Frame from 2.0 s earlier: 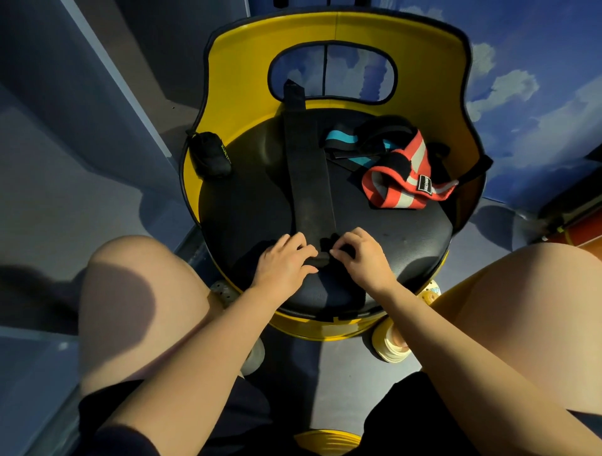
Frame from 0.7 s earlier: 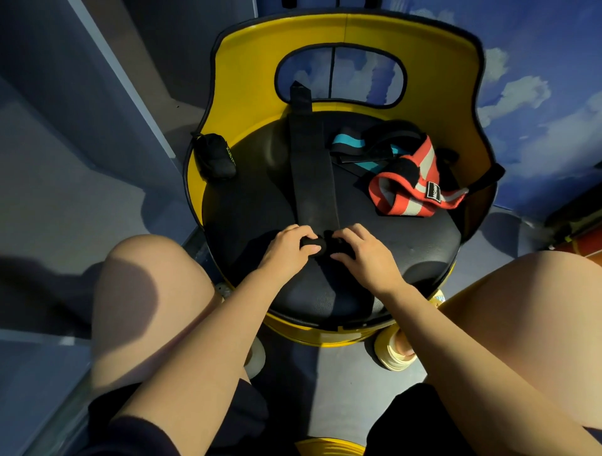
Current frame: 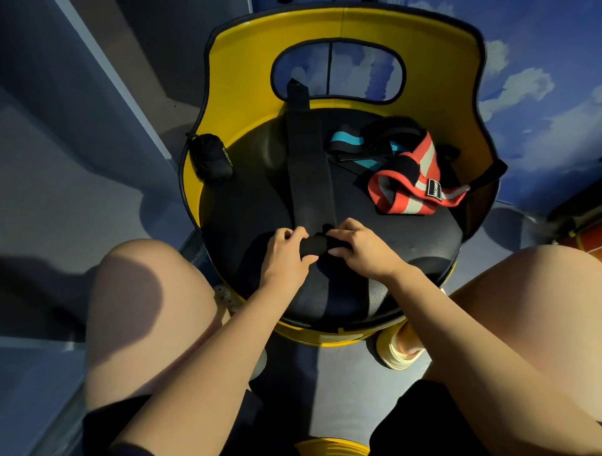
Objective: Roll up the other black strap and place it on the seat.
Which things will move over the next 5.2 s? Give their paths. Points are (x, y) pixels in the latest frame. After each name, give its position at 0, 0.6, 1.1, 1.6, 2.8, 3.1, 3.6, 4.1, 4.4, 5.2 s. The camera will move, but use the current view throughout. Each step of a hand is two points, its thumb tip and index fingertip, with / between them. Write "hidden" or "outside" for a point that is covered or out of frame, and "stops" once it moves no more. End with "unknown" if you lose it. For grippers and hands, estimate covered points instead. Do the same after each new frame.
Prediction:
black strap with yellow lettering: (310, 182) (314, 186) (314, 183) (311, 186) (315, 193) (314, 195) (313, 197) (312, 200) stops
left hand: (313, 251)/(305, 233) (313, 251)/(308, 236) (318, 249)/(316, 232) (316, 244)/(316, 233) (314, 254)/(312, 225) (317, 252)/(313, 232) (320, 255)/(316, 231) (317, 248)/(317, 231) (318, 252)/(315, 226) (311, 253)/(314, 223)
right hand: (329, 250)/(326, 230) (332, 246)/(333, 234) (332, 231)/(335, 234) (332, 255)/(327, 229) (329, 246)/(330, 230) (329, 243)/(332, 228) (327, 257)/(322, 230) (323, 262)/(320, 231) (325, 260)/(321, 231) (330, 196)/(334, 216)

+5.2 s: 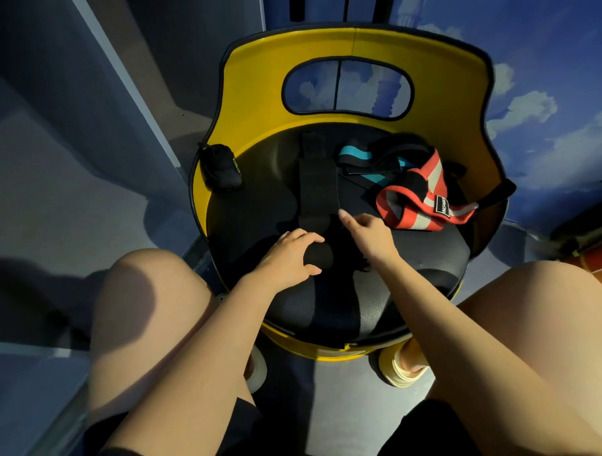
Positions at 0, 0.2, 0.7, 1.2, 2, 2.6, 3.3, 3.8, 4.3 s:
black strap with yellow lettering: (319, 214) (317, 212) (319, 211) (319, 207) (318, 192) (316, 185) (317, 190) (319, 198) (323, 204)
left hand: (319, 266)/(323, 236) (319, 266)/(324, 237) (321, 263)/(323, 235) (321, 252)/(320, 226) (322, 233)/(320, 210) (319, 232)/(321, 194) (320, 223)/(316, 187) (325, 232)/(321, 204) (322, 227)/(323, 188)
right hand: (340, 209)/(342, 230) (331, 208)/(332, 213) (334, 218)/(346, 207) (338, 269)/(326, 233) (334, 224)/(323, 205) (333, 228)/(324, 200) (326, 222)/(319, 187) (327, 224)/(317, 203) (327, 226)/(320, 194)

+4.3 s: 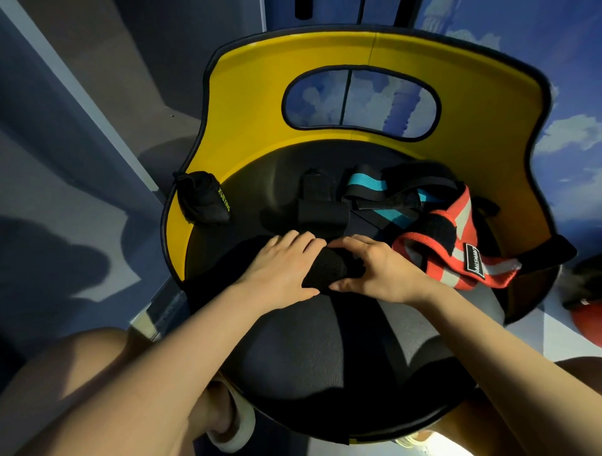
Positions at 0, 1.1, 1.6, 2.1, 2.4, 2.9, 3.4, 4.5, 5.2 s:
left hand: (325, 283)/(329, 233) (327, 282)/(330, 233) (326, 284)/(329, 233) (327, 283)/(328, 235) (327, 282)/(321, 231) (330, 273)/(321, 226) (323, 266)/(324, 214) (329, 292)/(335, 228) (330, 275)/(325, 223)
right hand: (332, 285)/(325, 241) (344, 225)/(345, 229) (328, 204)/(333, 203) (325, 206)/(344, 197) (328, 231)/(331, 220) (333, 281)/(324, 234) (334, 272)/(321, 228) (334, 267)/(324, 248) (335, 283)/(325, 223)

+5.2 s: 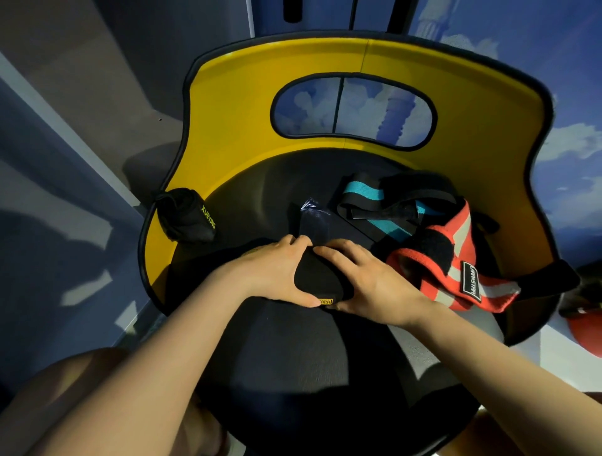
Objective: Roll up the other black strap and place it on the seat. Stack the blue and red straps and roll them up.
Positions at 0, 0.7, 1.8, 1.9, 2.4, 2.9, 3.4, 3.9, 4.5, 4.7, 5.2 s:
black strap with yellow lettering: (319, 273) (323, 263) (318, 262) (316, 256) (293, 261) (231, 273) (183, 258) (188, 256) (178, 249) stops
black strap with blue stripe: (393, 205) (393, 205) (393, 205) (393, 205) (393, 205) (393, 205) (393, 205) (393, 205) (393, 205) (392, 204) (418, 186)
left hand: (321, 301)/(315, 242) (315, 289)/(320, 230) (320, 294)/(311, 224) (315, 289)/(308, 223) (290, 282)/(291, 232) (237, 303)/(235, 245) (200, 285)/(178, 214) (196, 283)/(181, 215) (350, 249)/(350, 207) (362, 242)/(361, 204) (421, 197)/(422, 149)
right hand: (326, 308)/(316, 243) (320, 294)/(319, 228) (322, 301)/(317, 220) (317, 293)/(316, 217) (306, 294)/(310, 245) (236, 306)/(255, 255) (181, 288)/(207, 244) (182, 293)/(206, 242) (418, 199)/(427, 176) (427, 207)/(433, 176) (447, 171)/(443, 144)

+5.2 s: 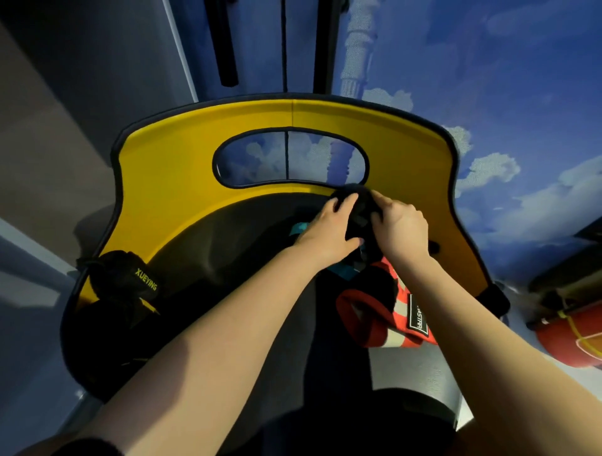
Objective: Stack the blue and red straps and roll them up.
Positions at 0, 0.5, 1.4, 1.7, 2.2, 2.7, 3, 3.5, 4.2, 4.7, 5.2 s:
black strap with blue stripe: (356, 226) (270, 227) (260, 258) (252, 253) (263, 251) (262, 257) (263, 262) (268, 253) (246, 241) (236, 268) (275, 309)
red strap with white stripe: (384, 308) (384, 308) (384, 308) (384, 308) (384, 308) (384, 308) (384, 308) (384, 308) (328, 320) (364, 296) (382, 281)
left hand: (359, 237)/(354, 191) (237, 185)/(248, 150) (254, 229)/(248, 210) (255, 221)/(255, 207) (265, 216)/(253, 219) (246, 267)/(238, 244) (248, 254)/(239, 238) (233, 229)/(241, 250) (275, 270)/(253, 265) (223, 287)/(213, 265) (271, 343)/(254, 319)
right hand: (380, 210)/(373, 185) (316, 209)/(310, 181) (317, 224)/(316, 217) (332, 179)/(333, 175) (288, 216)/(287, 213) (285, 197)/(290, 196) (276, 239)/(282, 245) (281, 261)/(281, 261) (294, 312)/(297, 271) (350, 260)/(356, 245) (281, 266)/(284, 238)

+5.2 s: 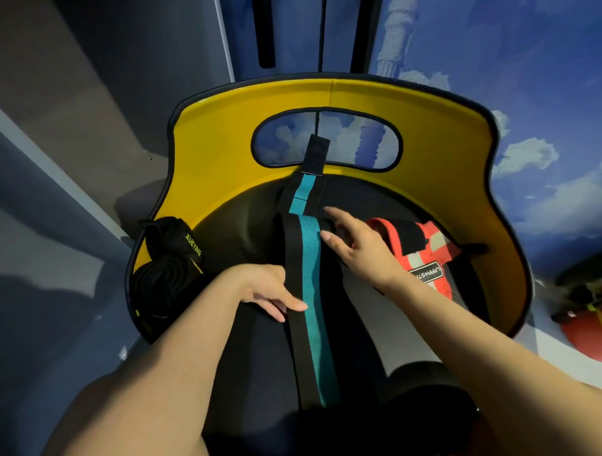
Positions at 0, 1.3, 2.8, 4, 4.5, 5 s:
black strap with blue stripe: (310, 277) (310, 278) (310, 293) stops
red strap with white stripe: (418, 256) (418, 256) (385, 260) (347, 243) (330, 249) (329, 259)
left hand: (308, 307)/(288, 288) (296, 239)/(293, 210) (354, 247)/(388, 224) (318, 191)/(313, 191) (302, 191)/(298, 187) (315, 236)/(305, 246)
right hand: (321, 235)/(322, 211) (315, 232)/(324, 212) (375, 209)/(373, 213) (322, 170)/(324, 178) (325, 218)/(327, 230) (324, 224)/(328, 233)

